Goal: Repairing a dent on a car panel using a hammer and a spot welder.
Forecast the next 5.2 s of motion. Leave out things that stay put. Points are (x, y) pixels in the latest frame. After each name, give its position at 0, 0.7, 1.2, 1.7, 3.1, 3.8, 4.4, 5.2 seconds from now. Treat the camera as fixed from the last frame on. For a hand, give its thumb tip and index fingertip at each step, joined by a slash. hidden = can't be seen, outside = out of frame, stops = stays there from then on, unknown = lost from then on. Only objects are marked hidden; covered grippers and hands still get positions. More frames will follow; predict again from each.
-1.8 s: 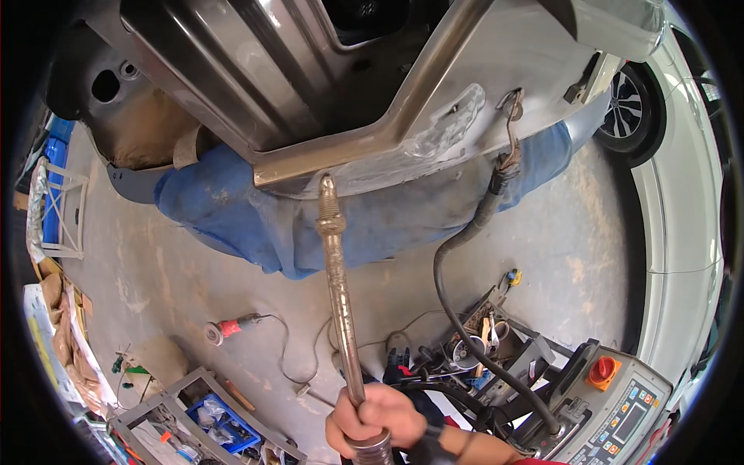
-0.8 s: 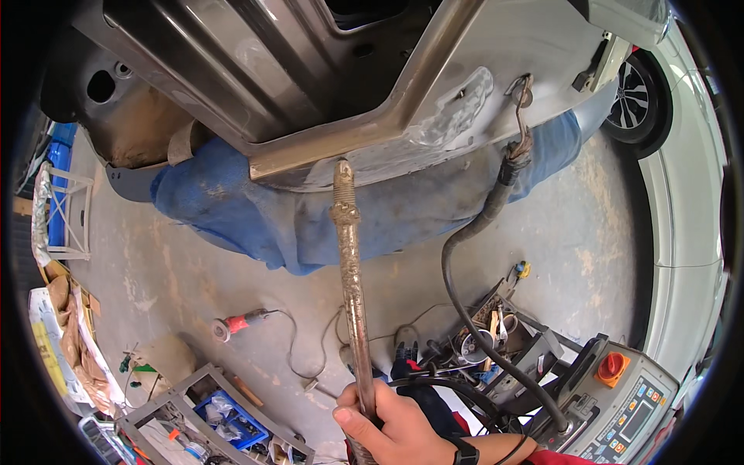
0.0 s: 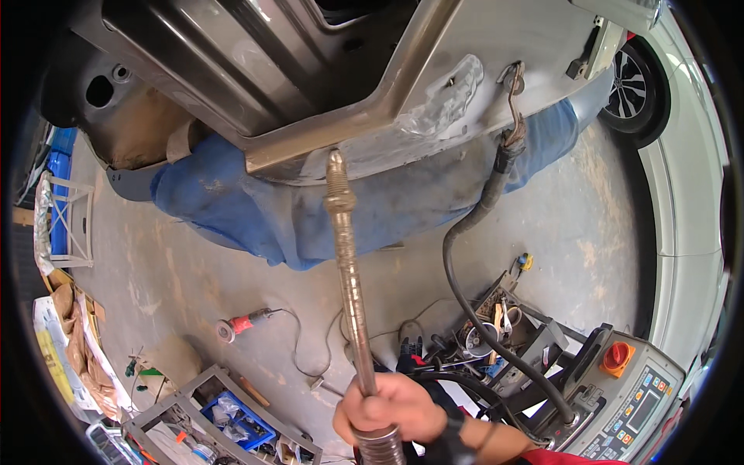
slide hammer dent puller (spot welder gun): (356, 320) (351, 316) (347, 313) (342, 319) (350, 319) (353, 321) (364, 318) (376, 318)
left hand: outside outside outside outside/(396, 464) outside/(403, 462) outside stops
right hand: (370, 404)/(367, 414) (360, 417)/(370, 409) (362, 387)/(352, 365) (379, 395)/(373, 393) (384, 399)/(381, 376) (391, 399)/(386, 399) (378, 394)/(386, 367) (377, 398)/(391, 366)

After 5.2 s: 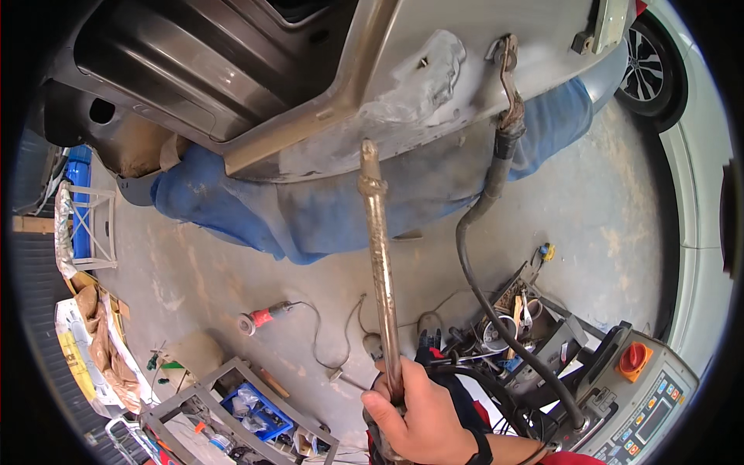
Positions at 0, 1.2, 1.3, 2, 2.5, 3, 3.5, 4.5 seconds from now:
slide hammer dent puller (spot welder gun): (386, 312) (390, 311) (391, 308) (380, 308) (380, 310) (387, 313) (380, 308) (358, 314)
left hand: (395, 462)/(415, 461) outside outside (392, 463)/(411, 461) outside outside/(404, 463) outside/(404, 464) (384, 464)/outside
right hand: (367, 395)/(386, 363) (391, 409)/(383, 409) (388, 413)/(382, 406) (350, 407)/(369, 372) (369, 388)/(361, 401) (350, 410)/(373, 379) (349, 378)/(362, 357) (359, 396)/(358, 392)

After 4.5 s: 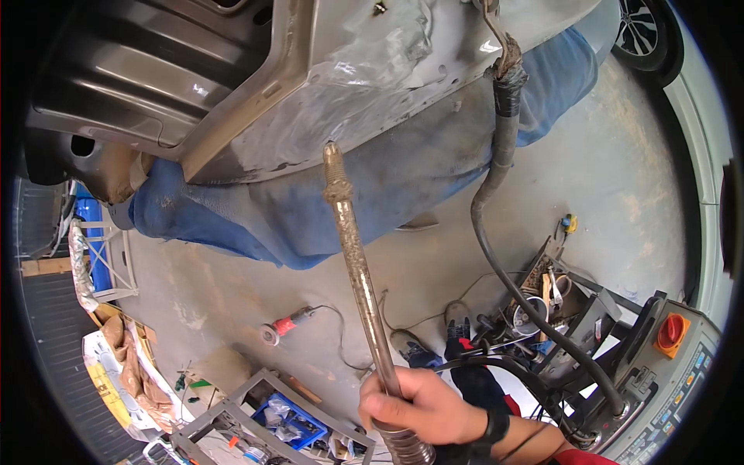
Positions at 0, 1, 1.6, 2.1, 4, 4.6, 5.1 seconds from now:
slide hammer dent puller (spot welder gun): (369, 314) (370, 309) (394, 302) (405, 300) (392, 284) (390, 284) (403, 283)
left hand: outside (422, 463)/(439, 464) (417, 458)/(437, 455) (426, 460)/(444, 461) (423, 453)/(438, 450) (420, 452)/(439, 447) (424, 450)/(448, 449)
right hand: (364, 412)/(365, 406) (394, 400)/(389, 402) (368, 411)/(389, 365) (380, 397)/(387, 382) (351, 400)/(386, 380) (373, 403)/(389, 374) (375, 367)/(387, 338)

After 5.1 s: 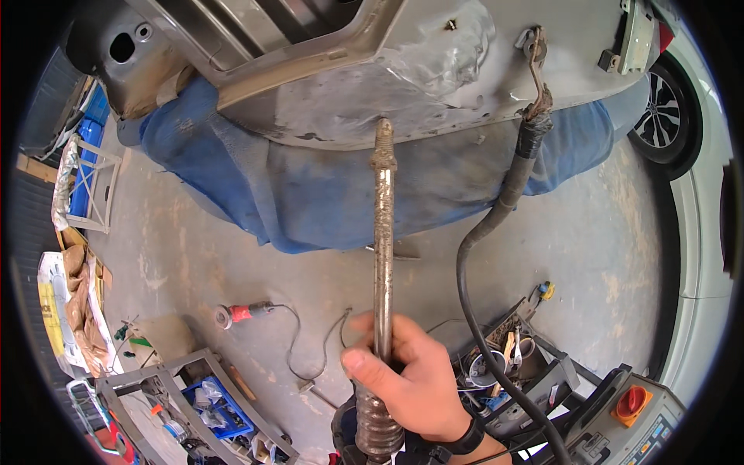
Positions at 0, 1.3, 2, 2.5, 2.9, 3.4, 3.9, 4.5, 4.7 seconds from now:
slide hammer dent puller (spot welder gun): (382, 299) (384, 307) (381, 319) (365, 311) (363, 312) (359, 321) (364, 308) (364, 307) (354, 309)
right hand: (342, 367)/(360, 343) (311, 375)/(339, 336) (302, 403)/(343, 368) (295, 398)/(337, 366) (308, 387)/(326, 376) (292, 409)/(332, 378) (300, 392)/(337, 362) (366, 414)/(359, 400) (299, 400)/(330, 378)

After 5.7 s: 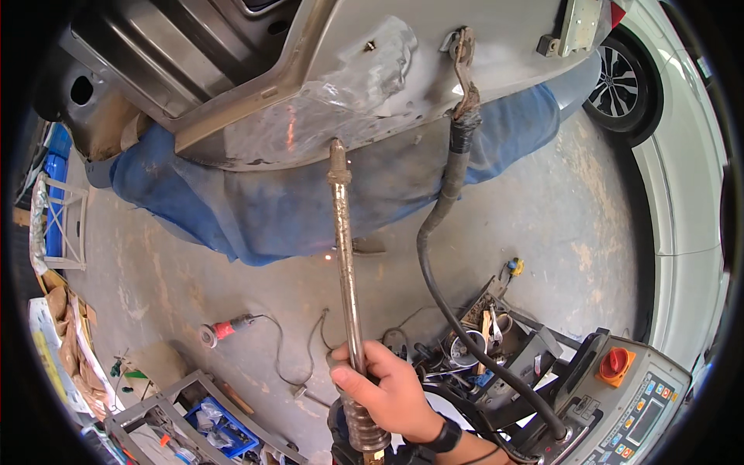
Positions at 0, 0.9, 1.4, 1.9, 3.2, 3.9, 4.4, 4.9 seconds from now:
slide hammer dent puller (spot welder gun): (350, 302) (357, 297) (370, 298) (369, 304) (387, 301) (401, 295) (401, 293) (415, 289)
left hand: outside/(374, 464) outside/(378, 461) outside outside outside/(402, 461) outside/(398, 460) outside/(402, 461) (420, 463)/(434, 458)
right hand: (335, 369)/(337, 357) (339, 364)/(364, 340) (366, 359)/(369, 343) (378, 344)/(368, 354) (398, 335)/(379, 350) (393, 338)/(397, 333) (395, 334)/(396, 331) (406, 324)/(405, 311)

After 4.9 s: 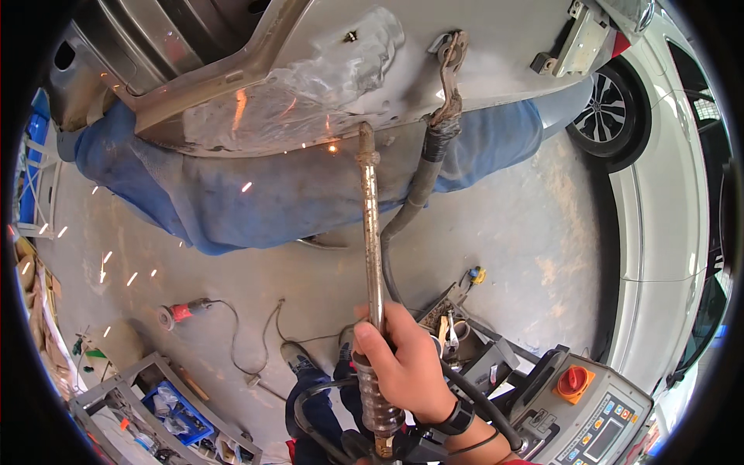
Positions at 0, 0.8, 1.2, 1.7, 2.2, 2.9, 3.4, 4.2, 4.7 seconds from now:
slide hammer dent puller (spot welder gun): (375, 291) (377, 307) (380, 298) (390, 294) (388, 285) (393, 294) (393, 298) (383, 299) (392, 296)
left hand: (374, 464)/(388, 460) (364, 464)/(380, 464) (381, 454)/(399, 451) (405, 449)/(433, 447) (406, 444)/(433, 447) (400, 448)/(430, 447) (401, 447)/(425, 446) (383, 456)/(400, 451) (387, 455)/(404, 450)
right hand: (362, 329)/(363, 314) (370, 358)/(367, 355) (376, 333)/(371, 336) (393, 332)/(390, 330) (388, 319)/(376, 312) (385, 316)/(378, 311) (386, 336)/(381, 331) (367, 344)/(376, 342) (378, 338)/(384, 338)

